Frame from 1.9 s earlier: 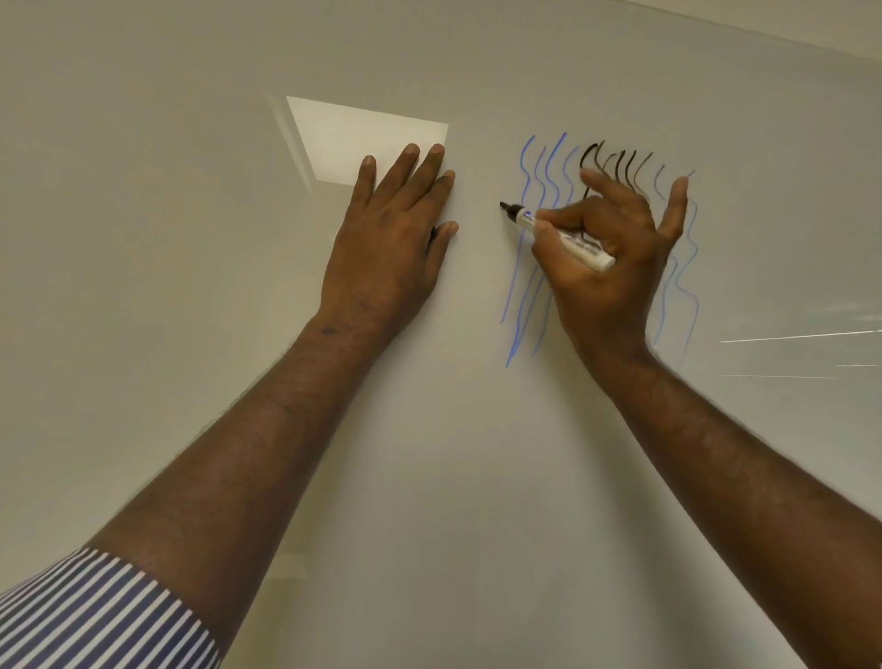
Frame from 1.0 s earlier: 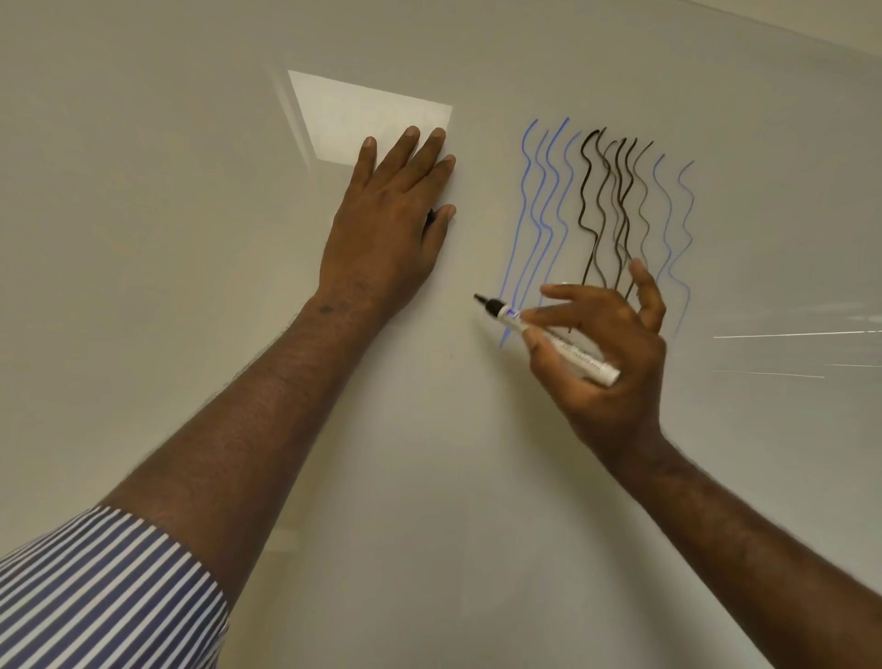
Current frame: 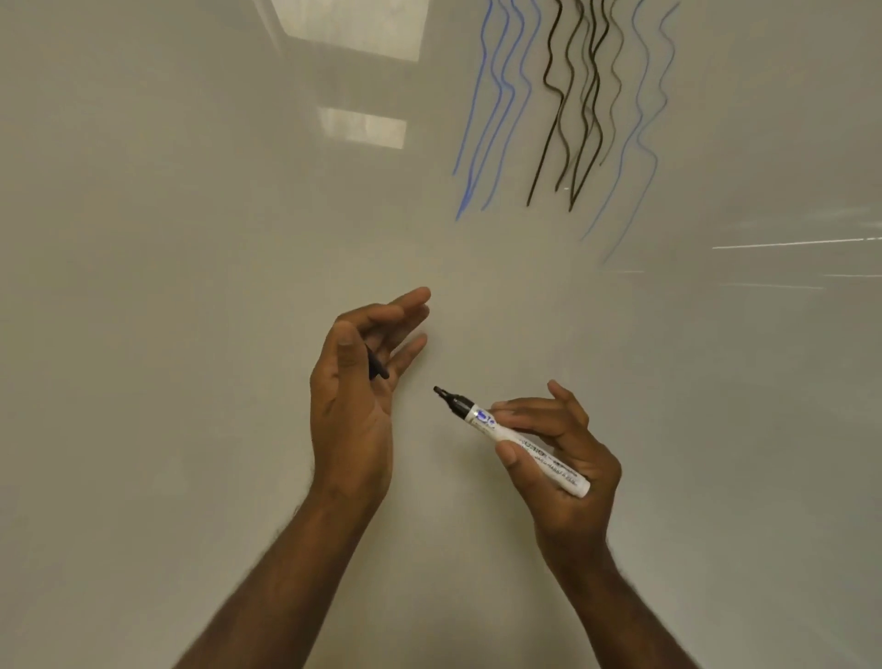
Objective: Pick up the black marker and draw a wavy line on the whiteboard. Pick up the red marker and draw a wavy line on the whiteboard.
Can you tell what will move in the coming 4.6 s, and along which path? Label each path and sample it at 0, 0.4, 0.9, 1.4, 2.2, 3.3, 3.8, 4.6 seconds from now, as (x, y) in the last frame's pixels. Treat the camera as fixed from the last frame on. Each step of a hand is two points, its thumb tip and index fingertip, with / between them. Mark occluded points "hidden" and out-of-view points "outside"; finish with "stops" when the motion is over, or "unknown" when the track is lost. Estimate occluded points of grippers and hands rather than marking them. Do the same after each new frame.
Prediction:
black marker: (514, 443) (481, 479) (466, 469) (482, 466) (540, 616) outside outside outside
black marker cap: (376, 364) (381, 415) (403, 437) (414, 470) (515, 604) outside hidden hidden
left hand: (351, 320)/(402, 315) (349, 370)/(415, 361) (370, 402)/(444, 390) (391, 439)/(434, 437) (540, 613)/(538, 599) outside outside outside
right hand: (499, 436)/(498, 419) (475, 478)/(469, 458) (461, 470)/(459, 446) (482, 456)/(456, 466) (585, 631)/(572, 614) outside outside outside

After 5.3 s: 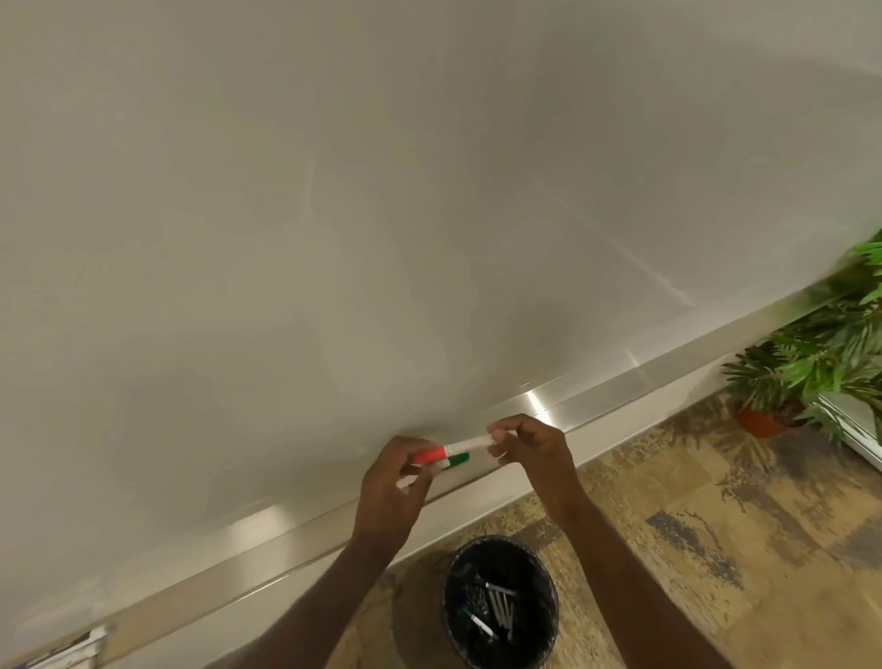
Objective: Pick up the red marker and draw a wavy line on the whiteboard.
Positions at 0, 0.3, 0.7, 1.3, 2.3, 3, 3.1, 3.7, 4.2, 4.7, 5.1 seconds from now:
red marker: (458, 447) (421, 417) (280, 406) outside hidden hidden hidden hidden hidden hidden hidden
red marker cap: (430, 455) (371, 437) (173, 448) outside hidden hidden hidden hidden hidden hidden hidden
left hand: (434, 463)/(436, 448) (378, 440)/(377, 425) (87, 454)/(204, 435) outside unknown
right hand: (496, 434)/(491, 431) (452, 405)/(447, 393) (241, 410)/(229, 400) outside unknown

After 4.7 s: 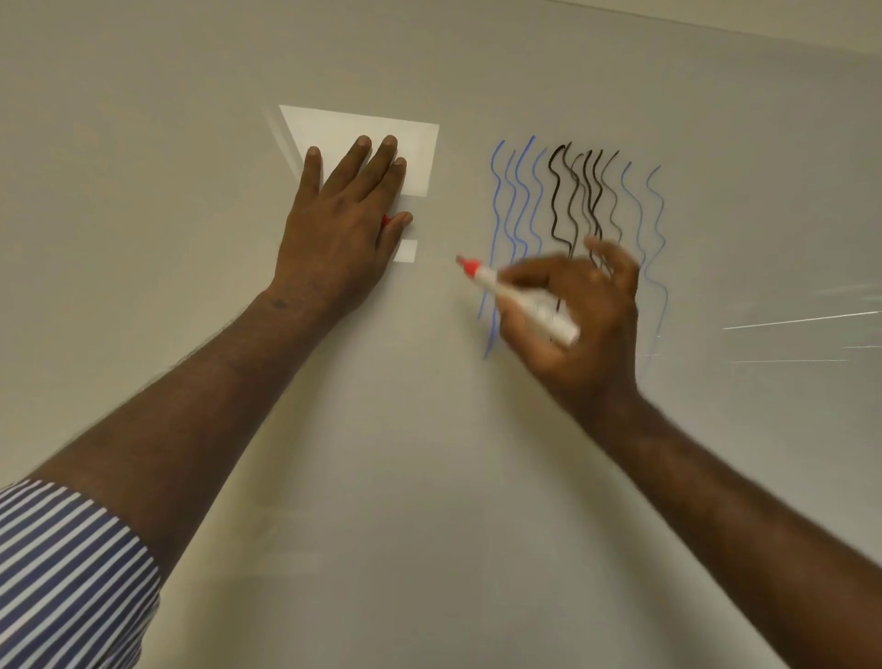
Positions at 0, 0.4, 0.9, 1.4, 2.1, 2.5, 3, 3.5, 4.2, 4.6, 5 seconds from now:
red marker: (520, 299) (521, 159) (522, 273) (499, 442) (506, 593) outside outside outside outside outside outside
red marker cap: (386, 221) (384, 221) (382, 220) (380, 225) (332, 487) outside outside outside outside outside outside
left hand: (398, 206)/(389, 155) (402, 206)/(391, 154) (400, 205)/(390, 157) (401, 212)/(391, 161) (355, 452)/(377, 429) outside/(354, 599) outside/(365, 624) outside outside outside outside
right hand: (508, 292)/(511, 281) (505, 137)/(515, 158) (508, 251)/(518, 272) (488, 426)/(486, 429) (486, 585)/(484, 577) outside outside outside outside outside outside

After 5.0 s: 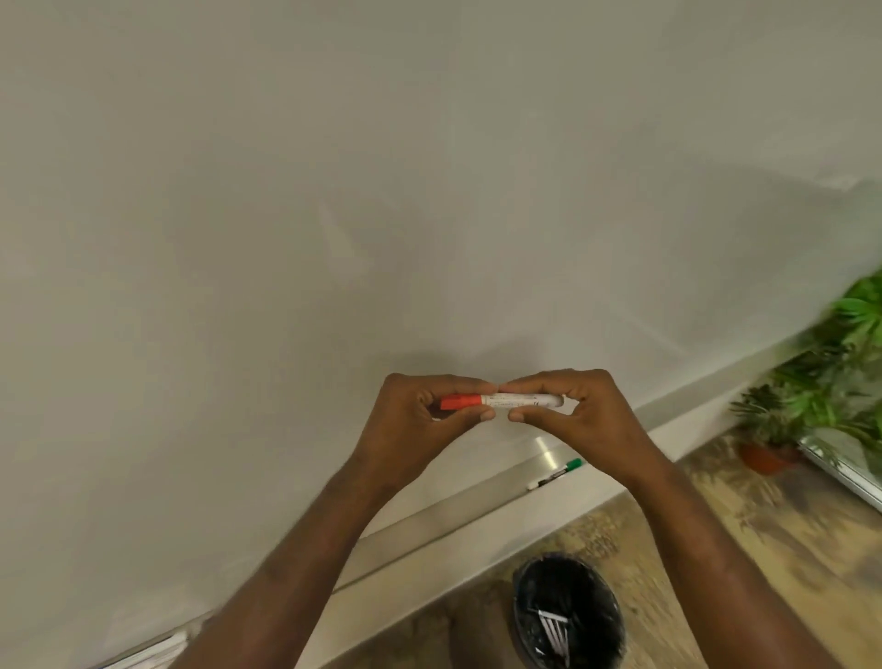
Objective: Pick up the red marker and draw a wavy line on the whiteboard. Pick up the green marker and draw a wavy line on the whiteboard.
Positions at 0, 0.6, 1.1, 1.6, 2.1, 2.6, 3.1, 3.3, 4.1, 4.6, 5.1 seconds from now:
red marker: (502, 401) (667, 433) (733, 417) (733, 417) (733, 417) (733, 417) hidden hidden hidden hidden hidden
red marker cap: (460, 403) (634, 440) (703, 437) (703, 437) (703, 437) (703, 437) hidden hidden hidden hidden hidden
green marker: (555, 475) (555, 475) (555, 475) (555, 475) (549, 473) (538, 440) (492, 413) (436, 417) (268, 479) (221, 450) (197, 476)
green marker cap: (573, 465) (573, 465) (573, 465) (565, 464) (555, 463) (544, 462) (457, 436) (392, 431) (197, 481) (136, 450) outside
left hand: (488, 411)/(492, 385) (602, 483)/(609, 463) (604, 506)/(607, 477) (552, 496)/(553, 463) (547, 490)/(548, 474) (526, 455)/(523, 434) (466, 445)/(457, 426) (403, 432)/(400, 410) (182, 469)/(226, 450) (111, 438)/(171, 411) outside
right hand: (510, 415)/(499, 385) (610, 485)/(604, 474) (634, 501)/(624, 476) (571, 484)/(559, 460) (566, 467)/(545, 464) (537, 454)/(540, 446) (478, 412)/(483, 418) (418, 418)/(427, 420) (254, 452)/(259, 479) (195, 427)/(203, 434) (125, 447)/(133, 459)

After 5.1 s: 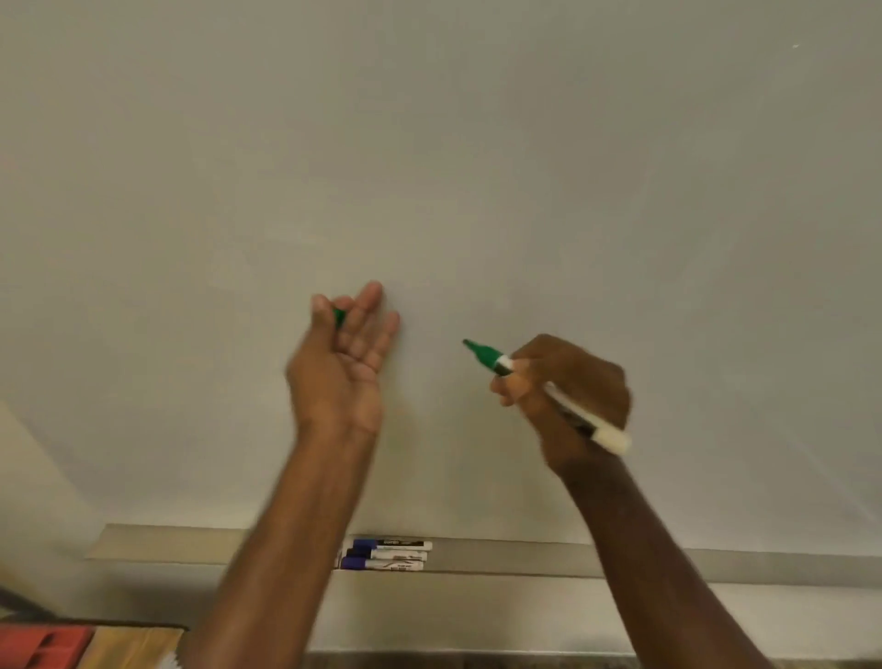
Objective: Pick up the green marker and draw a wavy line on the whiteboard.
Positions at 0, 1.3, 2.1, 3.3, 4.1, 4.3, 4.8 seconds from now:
green marker: (547, 396) hidden outside outside (611, 19) (601, 67) (612, 138)
green marker cap: (338, 316) outside outside outside outside outside (409, 18)
left hand: (333, 296)/(359, 305) outside outside outside outside outside outside

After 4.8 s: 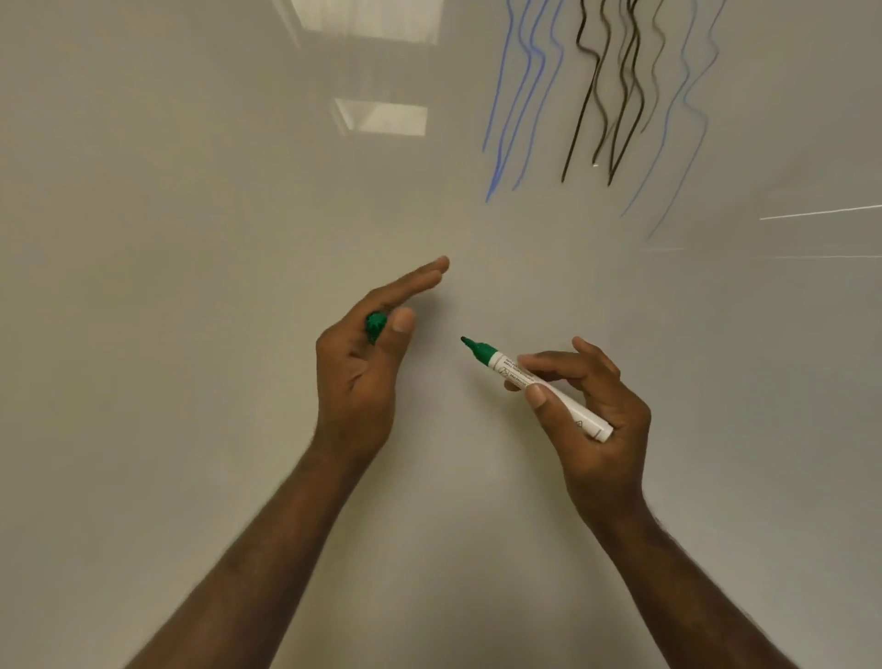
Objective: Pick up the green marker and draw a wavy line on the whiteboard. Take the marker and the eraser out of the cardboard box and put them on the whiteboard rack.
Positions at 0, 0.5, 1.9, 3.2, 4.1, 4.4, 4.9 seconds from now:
green marker: (537, 389) (492, 447) (579, 547) outside outside outside hidden
green marker cap: (375, 324) (391, 393) (512, 538) outside outside outside hidden
left hand: (409, 305)/(429, 280) (373, 363)/(418, 316) (528, 540)/(529, 520) outside outside outside outside
right hand: (531, 382)/(523, 366) (489, 441)/(492, 422) (588, 543)/(578, 531) outside outside outside outside

